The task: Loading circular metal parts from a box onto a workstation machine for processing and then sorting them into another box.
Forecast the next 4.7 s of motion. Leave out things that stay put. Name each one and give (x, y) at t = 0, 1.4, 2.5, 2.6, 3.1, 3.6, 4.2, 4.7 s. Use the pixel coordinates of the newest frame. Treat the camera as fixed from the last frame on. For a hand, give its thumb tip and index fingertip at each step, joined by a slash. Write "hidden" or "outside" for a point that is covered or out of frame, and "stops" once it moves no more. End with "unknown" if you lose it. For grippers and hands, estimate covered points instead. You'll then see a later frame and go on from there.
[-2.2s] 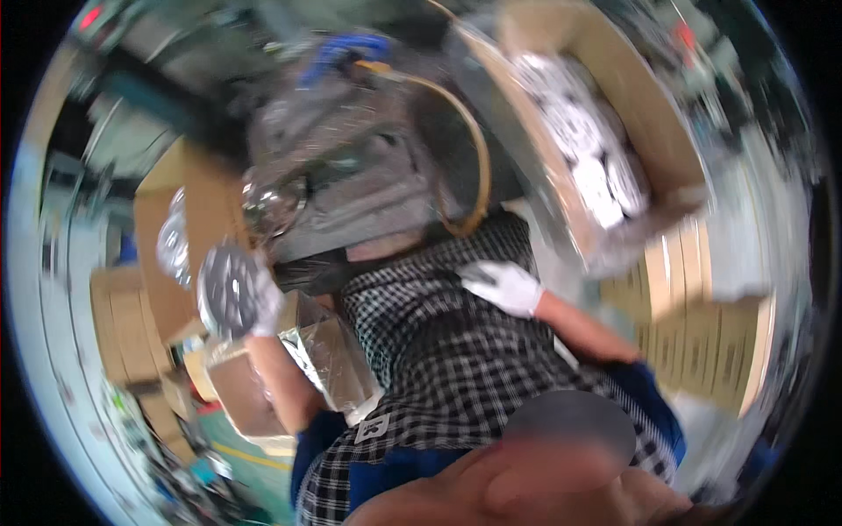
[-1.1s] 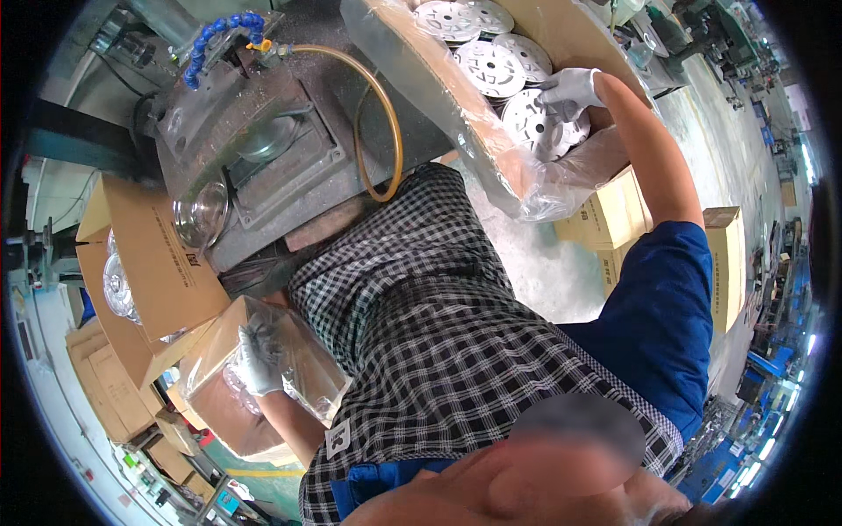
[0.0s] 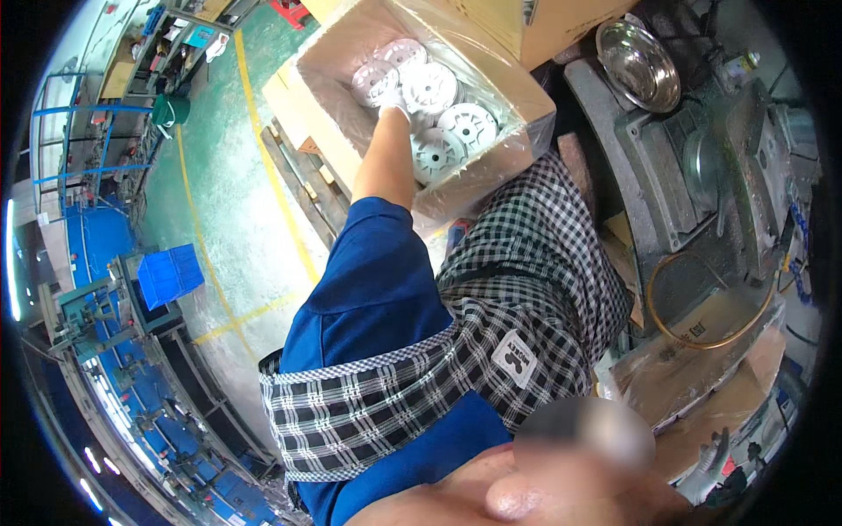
round silver metal disc: (429, 88) (565, 137) (712, 100) (729, 101) (727, 101) (726, 105) stops
left hand: (370, 81)/(375, 86) (560, 158)/(567, 135) (743, 116)/(723, 78) (755, 114)/(731, 76) (751, 107)/(720, 74) (750, 113)/(716, 75) stops
right hand: (720, 427)/(731, 410) (636, 284)/(590, 272) (587, 301)/(602, 290) (586, 308)/(597, 300) (591, 304)/(592, 298) (592, 302)/(591, 297) (598, 295)/(593, 290) (604, 297)/(596, 293)

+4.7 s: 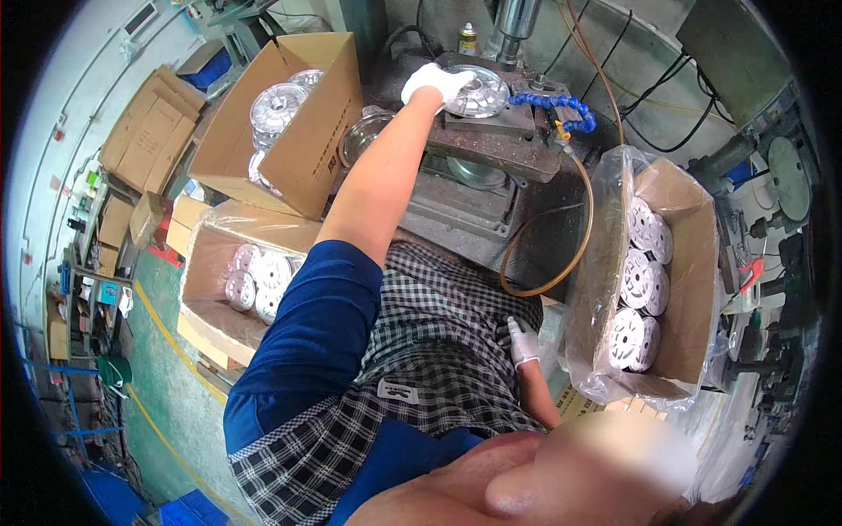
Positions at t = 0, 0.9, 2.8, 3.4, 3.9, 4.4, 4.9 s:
round silver metal disc: (474, 92) (475, 94) (467, 319) (661, 242) (654, 227) hidden hidden
left hand: (472, 78)/(441, 78) (472, 78)/(441, 80) (484, 304)/(499, 315) (309, 250)/(323, 255) (267, 262)/(284, 262) (218, 273)/(228, 272) (270, 273)/(264, 284)
right hand: (510, 317)/(504, 321) (511, 320)/(505, 325) (545, 346)/(546, 318) (675, 255)/(669, 256) (660, 244)/(660, 248) (713, 221)/(710, 222) (707, 312)/(702, 283)

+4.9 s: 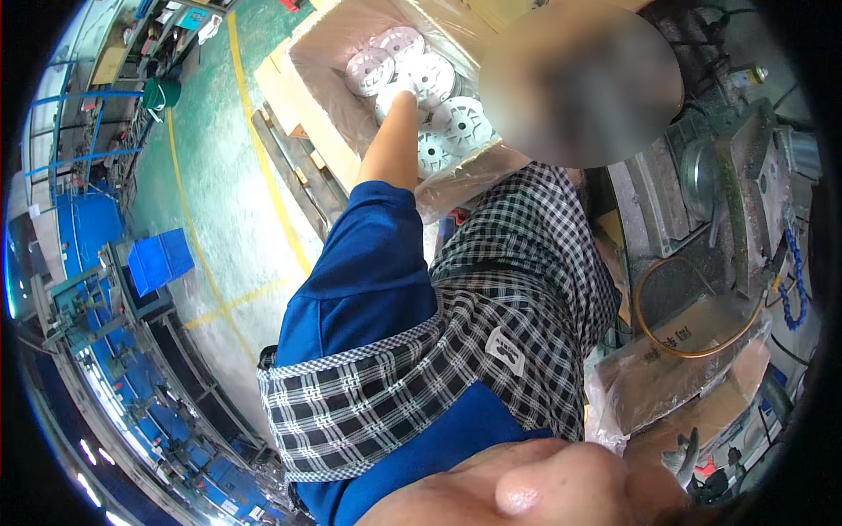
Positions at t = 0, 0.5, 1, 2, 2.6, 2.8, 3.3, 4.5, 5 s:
round silver metal disc: (426, 79) (448, 125) (527, 132) (631, 282) (722, 157) (744, 135) (741, 142) stops
left hand: (409, 76)/(391, 82) (450, 102)/(434, 96) (496, 105)/(500, 90) (624, 271)/(642, 209) (736, 154)/(726, 125) (752, 134)/(738, 106) (753, 145)/(729, 109) (753, 152)/(731, 103) (754, 151)/(740, 120)
right hand: (680, 449)/(695, 429) (670, 437)/(688, 416) (605, 338)/(624, 305) (656, 271)/(655, 259) (621, 303)/(601, 281) (608, 315)/(591, 297) (605, 309)/(588, 292) stops

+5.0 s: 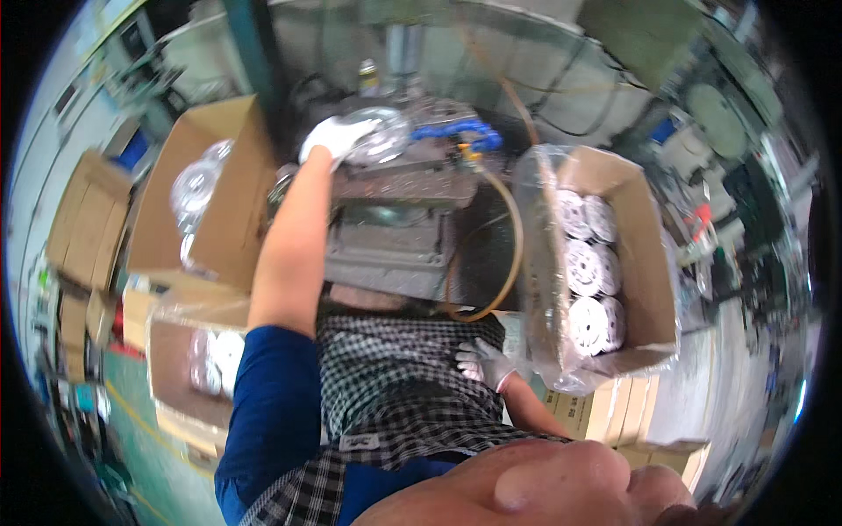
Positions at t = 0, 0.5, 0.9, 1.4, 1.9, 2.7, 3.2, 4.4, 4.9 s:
round silver metal disc: (374, 135) (363, 137) (364, 135) (361, 130) (261, 268) (612, 238) (602, 262) (607, 272) (607, 272)
left hand: (375, 126)/(358, 125) (360, 127)/(342, 130) (361, 127)/(343, 129) (361, 122)/(339, 121) (258, 259)/(267, 236) (363, 294)/(393, 309) (206, 325)/(230, 323) (209, 377)/(208, 364) (249, 348)/(241, 349)
right hand: (480, 338)/(460, 346) (475, 338)/(455, 347) (475, 338)/(454, 347) (477, 336)/(456, 342) (456, 365)/(444, 359) (629, 236)/(630, 246) (623, 264)/(620, 269) (611, 261)/(616, 235) (458, 368)/(455, 347)

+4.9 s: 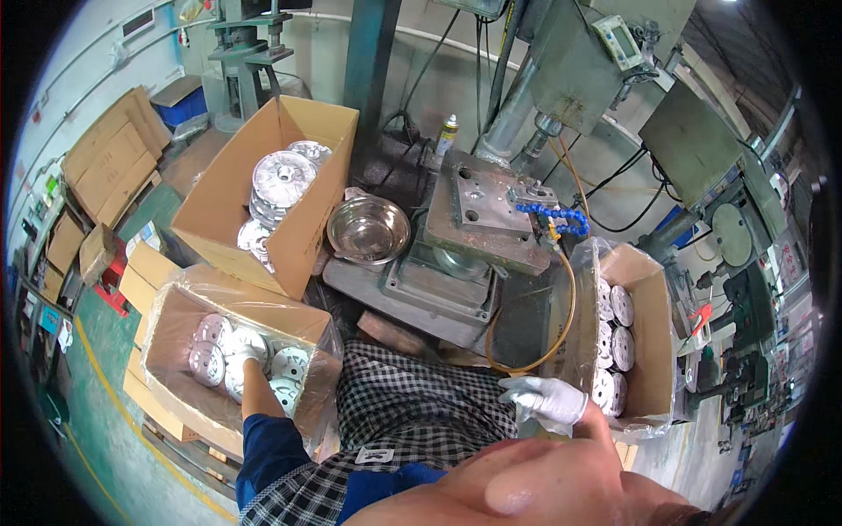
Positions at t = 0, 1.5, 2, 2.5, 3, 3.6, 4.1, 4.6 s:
round silver metal disc: (246, 347) (245, 353) (243, 347) (226, 339) (450, 370) (491, 340) (486, 332) (478, 325)
left hand: (260, 346)/(249, 345) (231, 352)/(233, 371) (211, 347)/(219, 349) (214, 347)/(217, 341) (416, 376)/(420, 360) (476, 319)/(447, 279) (466, 321)/(441, 287) (459, 320)/(437, 282)
right hand: (515, 400)/(507, 385) (513, 401)/(501, 392) (518, 398)/(505, 392) (505, 408)/(493, 397) (489, 347)/(438, 366) (493, 342)/(505, 305) (494, 330)/(493, 302) (488, 330)/(484, 304)

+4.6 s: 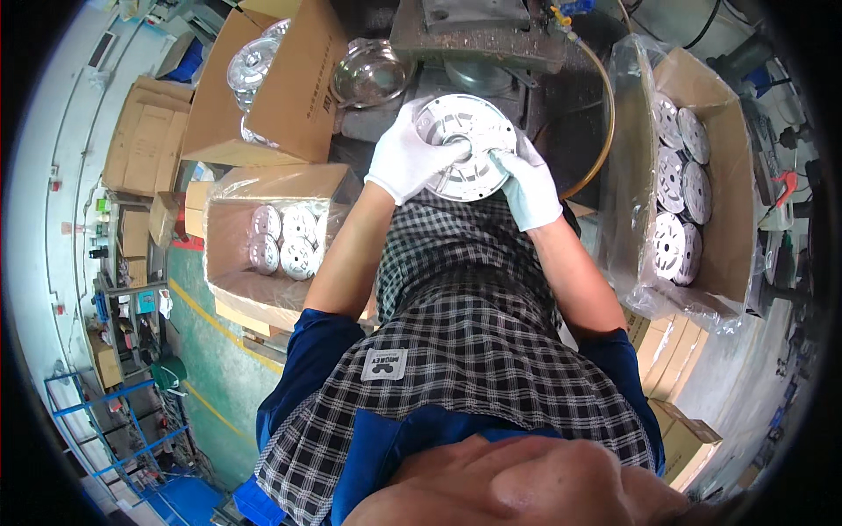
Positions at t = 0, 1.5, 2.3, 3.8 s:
round silver metal disc: (462, 147) outside stops
left hand: (462, 147)/(431, 108) outside outside outside
right hand: (497, 156)/(493, 123) (533, 251)/(529, 245) (538, 249)/(532, 245) (541, 240)/(533, 243)

